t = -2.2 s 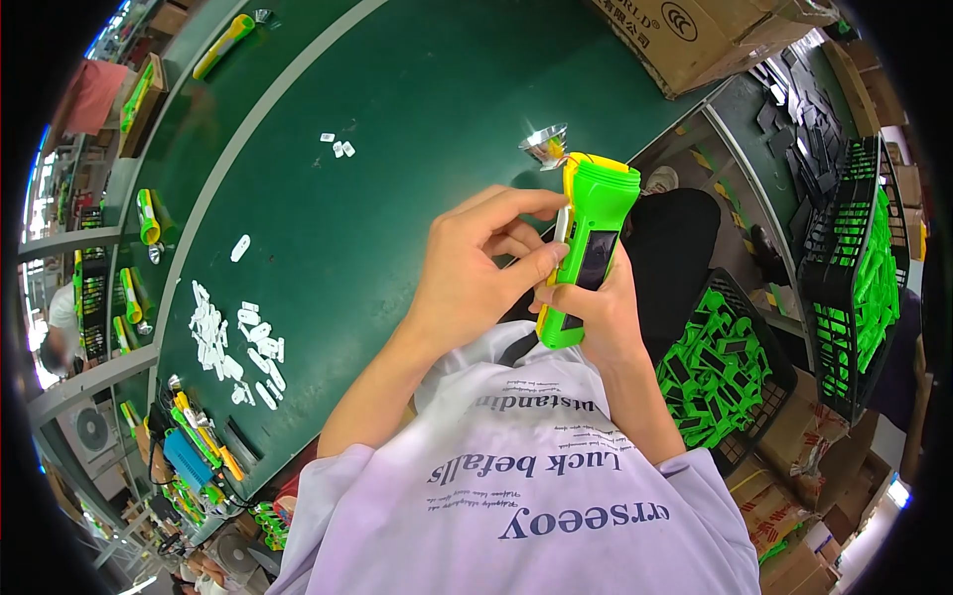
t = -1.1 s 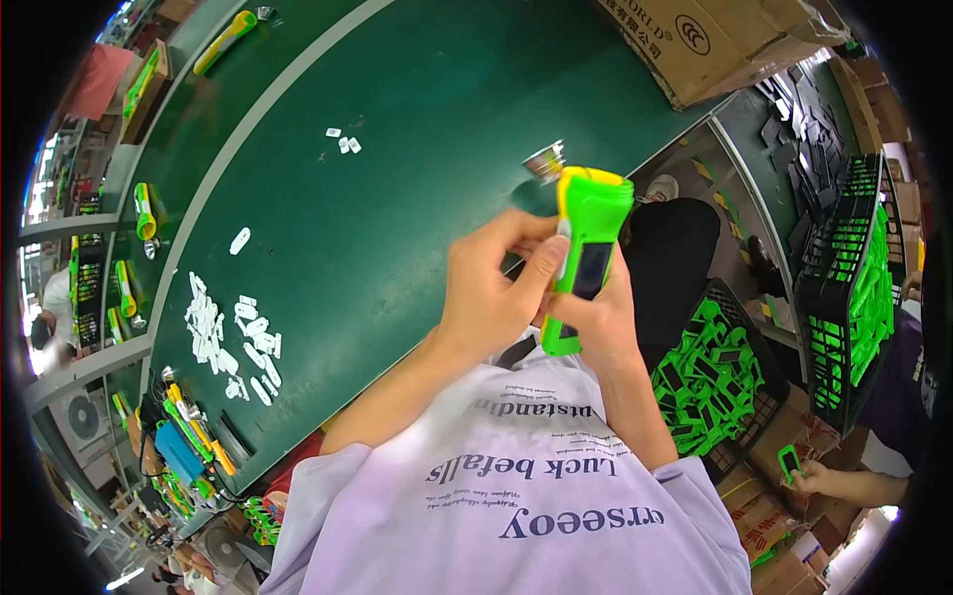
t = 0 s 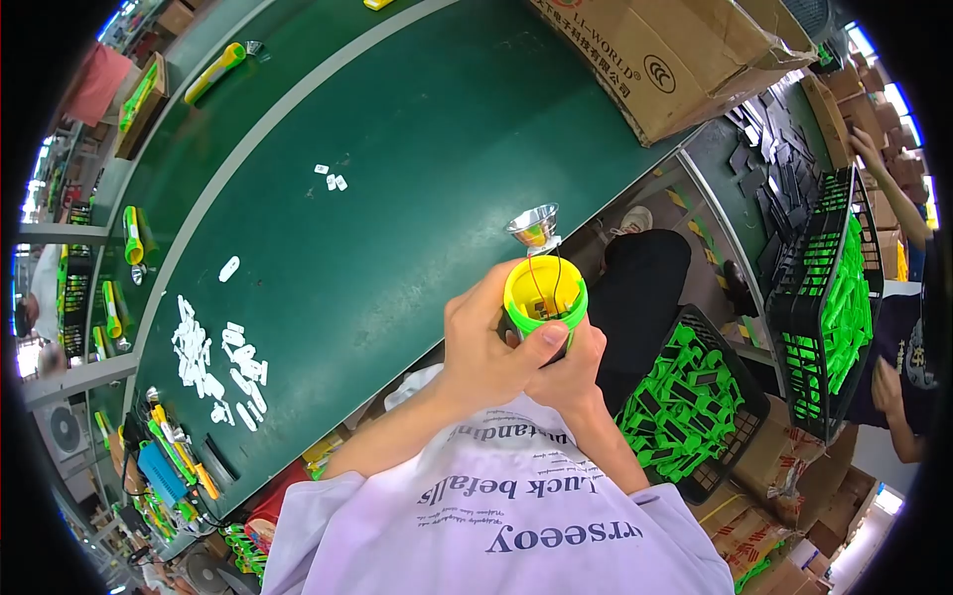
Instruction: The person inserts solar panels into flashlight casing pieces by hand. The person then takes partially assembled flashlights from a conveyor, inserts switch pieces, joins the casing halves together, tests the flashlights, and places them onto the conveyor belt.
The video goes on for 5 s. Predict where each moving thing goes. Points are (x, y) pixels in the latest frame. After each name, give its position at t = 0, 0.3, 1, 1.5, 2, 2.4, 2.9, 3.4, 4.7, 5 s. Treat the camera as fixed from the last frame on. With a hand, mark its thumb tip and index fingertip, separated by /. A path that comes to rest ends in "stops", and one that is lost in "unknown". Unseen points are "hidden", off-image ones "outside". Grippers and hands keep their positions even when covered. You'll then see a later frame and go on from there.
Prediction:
green and yellow flashlight: (545, 305) (560, 324) (557, 366) (566, 379) (565, 355) (573, 294) (618, 311) (627, 314) (603, 334) (604, 337)
white oval plastic cover: hidden hidden hidden hidden hidden (563, 327) (606, 318) (646, 309) (611, 332) (610, 332)
left hand: (567, 330)/(541, 271) (567, 362)/(552, 273) (541, 400)/(565, 295) (564, 411)/(582, 313) (606, 416)/(565, 297) (619, 320)/(561, 238) (308, 161)/(316, 150) (309, 150)/(313, 150) (585, 307)/(612, 259) (586, 300)/(603, 261)
right hand: (501, 343)/(537, 309) (518, 338)/(549, 307) (538, 350)/(582, 311) (562, 343)/(587, 316) (533, 359)/(559, 337) (523, 336)/(544, 296) (633, 332)/(586, 327) (630, 343)/(589, 327) (563, 364)/(558, 354) (568, 361)/(563, 362)

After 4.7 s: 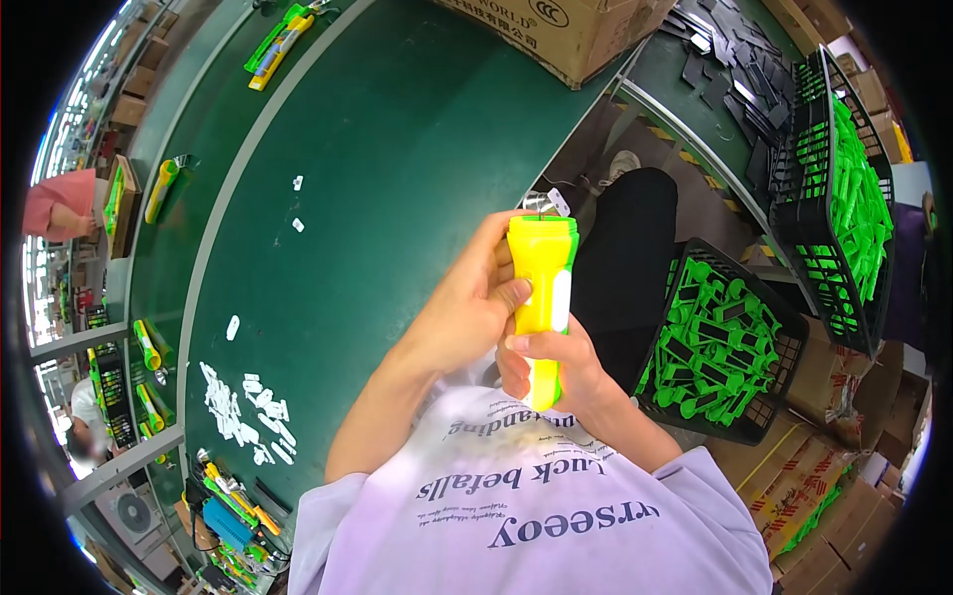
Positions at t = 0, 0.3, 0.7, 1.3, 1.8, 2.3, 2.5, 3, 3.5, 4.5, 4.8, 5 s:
green and yellow flashlight: (543, 305) (546, 307) (546, 311) (549, 314) (545, 317) (432, 321) (308, 256) (155, 258) (153, 291) stops
green and yellow flashlight: (278, 46) (278, 46) (278, 46) (278, 46) (278, 46) (278, 46) (278, 46) (278, 46) (278, 46) (250, 79) stops
left hand: (528, 280)/(542, 221) (526, 272)/(537, 225) (520, 273)/(528, 228) (534, 281)/(535, 229) (536, 289)/(531, 230) (429, 374)/(413, 296) (326, 313)/(297, 286) (170, 256)/(171, 273) (150, 228)/(132, 244) (235, 94)/(231, 84) (250, 82)/(247, 82) (256, 97)/(244, 89)
right hand: (513, 345)/(512, 335) (518, 340)/(518, 342) (521, 343)/(521, 346) (521, 355)/(521, 351) (514, 360)/(519, 356) (489, 332)/(472, 285) (434, 291)/(403, 218) (450, 202)/(443, 182) (458, 206)/(447, 192) stops

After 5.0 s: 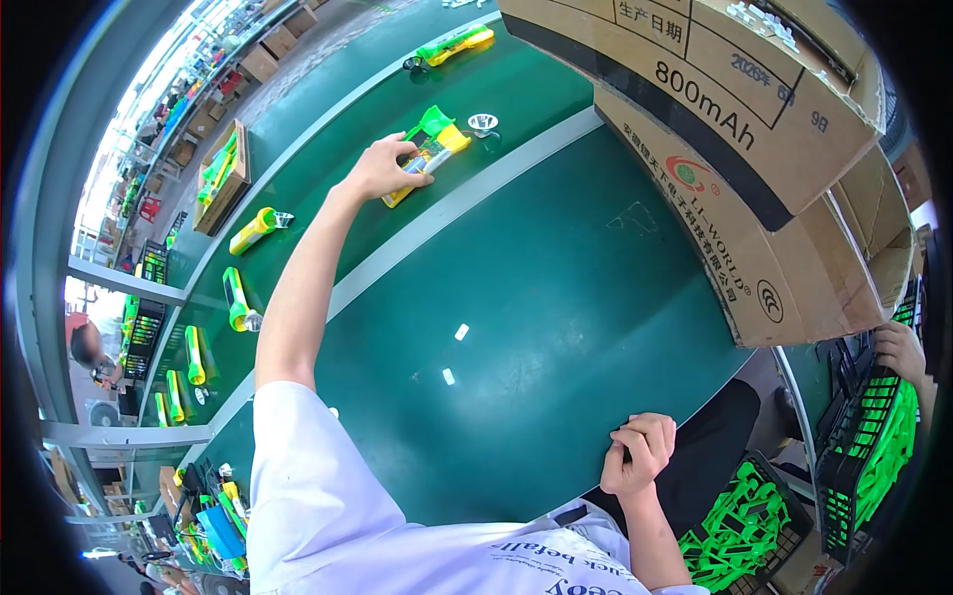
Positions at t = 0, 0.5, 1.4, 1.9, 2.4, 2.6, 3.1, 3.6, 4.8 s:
green and yellow flashlight: (423, 158) (536, 326) (614, 472) (609, 482) (616, 486) (618, 489) (620, 493) (621, 489) (598, 499)
left hand: (428, 184)/(413, 161) (542, 364)/(518, 325) (584, 492)/(573, 447) (600, 528)/(589, 468) (607, 528)/(602, 485) (610, 534)/(605, 489) (612, 536)/(604, 491) (614, 532)/(605, 485) (526, 547)/(540, 541)
right hand: (621, 444)/(619, 437) (606, 435)/(598, 390) (650, 481)/(637, 444) (641, 493)/(638, 451) (649, 502)/(649, 457) (651, 505)/(653, 459) (649, 512)/(653, 464) (647, 506)/(651, 462) (549, 531)/(578, 497)

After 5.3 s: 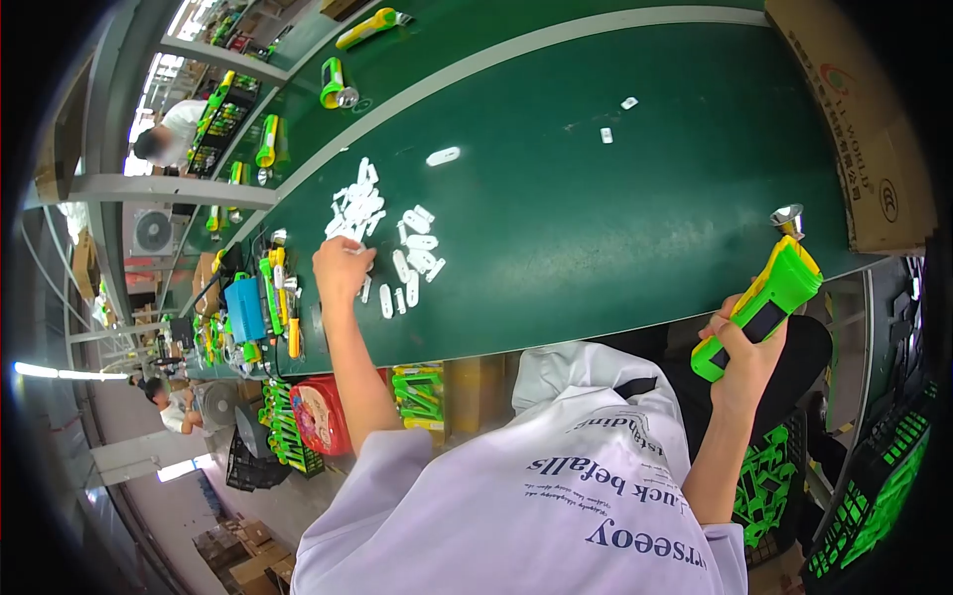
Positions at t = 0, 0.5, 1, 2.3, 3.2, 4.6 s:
green and yellow flashlight: (759, 309) (754, 328) (759, 346) (752, 348) (753, 355) (737, 309)
white oval plastic cover: (359, 248) (513, 236) (578, 255) (746, 330) (743, 343) hidden
left hand: (370, 251)/(357, 251) (509, 241)/(505, 218) (567, 268)/(582, 245) (753, 343)/(744, 317) (747, 328)/(744, 331) (771, 339)/(738, 281)
right hand: (719, 320)/(749, 282) (716, 343)/(744, 297) (726, 378)/(743, 309) (717, 377)/(740, 307) (713, 387)/(735, 314) (691, 343)/(736, 322)

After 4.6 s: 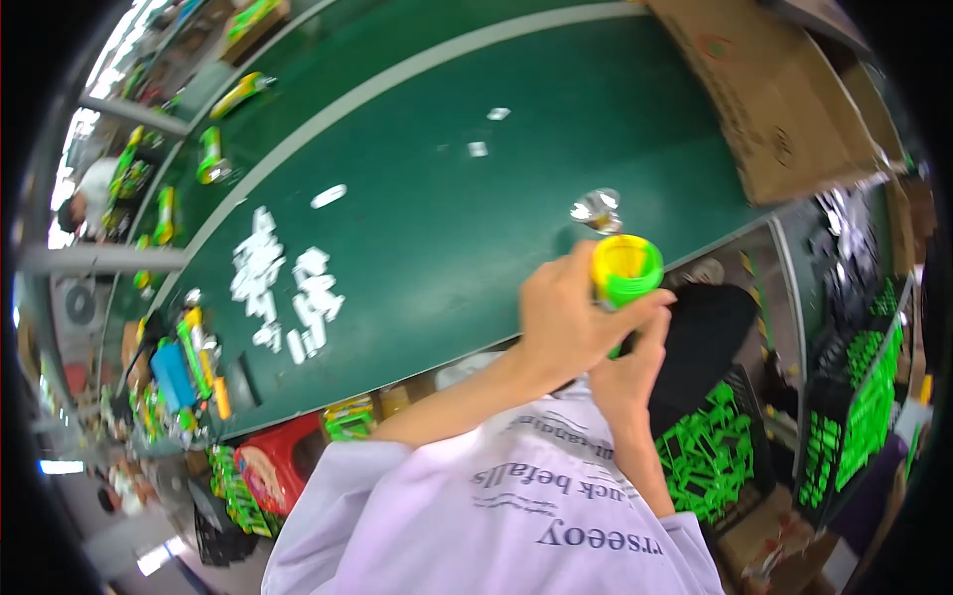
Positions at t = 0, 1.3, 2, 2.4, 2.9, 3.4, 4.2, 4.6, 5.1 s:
green and yellow flashlight: (625, 286) (699, 337) (701, 343) (672, 335) (659, 331) (652, 332) (641, 333) (608, 306) (397, 49)
small white switch piece: (476, 149) (670, 325) (697, 338) hidden hidden hidden hidden hidden hidden
white oval plastic cover: hidden hidden (707, 363) (676, 354) (667, 347) (665, 345) (653, 341) (606, 330) hidden
left hand: (664, 304)/(617, 258) (677, 319)/(670, 309) (699, 337)/(699, 317) (682, 317)/(690, 308) (671, 309)/(675, 310) (668, 308)/(667, 304) (648, 303)/(656, 304) (591, 317)/(586, 240) (417, 67)/(388, 94)
right hand: (589, 328)/(630, 298) (690, 380)/(667, 338) (650, 384)/(650, 314) (618, 366)/(632, 331) (616, 365)/(622, 335) (611, 369)/(616, 347) (603, 368)/(607, 359) (622, 349)/(638, 318) (638, 226)/(663, 188)

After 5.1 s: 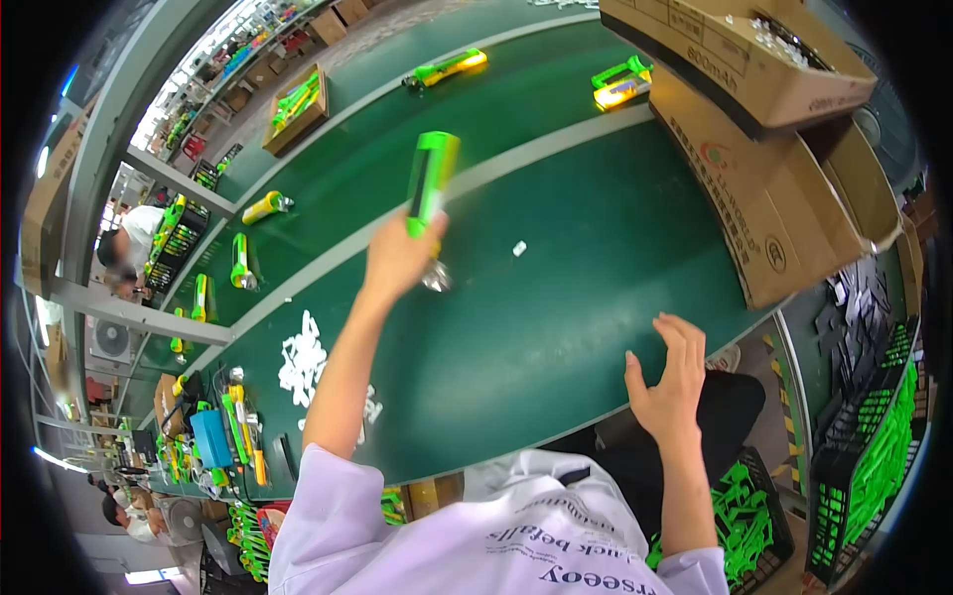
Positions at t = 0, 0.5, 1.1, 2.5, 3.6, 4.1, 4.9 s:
green and yellow flashlight: (429, 190) (334, 166) stops
green and yellow flashlight: (450, 67) (450, 67) (458, 73) (629, 427) (638, 427) (644, 428) (620, 431)
left hand: (447, 216)/(422, 234) (384, 115)/(349, 106) (447, 87)/(443, 69) (606, 429)/(593, 374) (621, 439)/(612, 379) (627, 441)/(620, 383) (612, 442)/(610, 425)
right hand: (635, 361)/(656, 328) (641, 340)/(652, 319) (639, 336)/(648, 314) (638, 412)/(628, 386) (652, 418)/(634, 389) (655, 421)/(639, 389) (588, 451)/(609, 410)

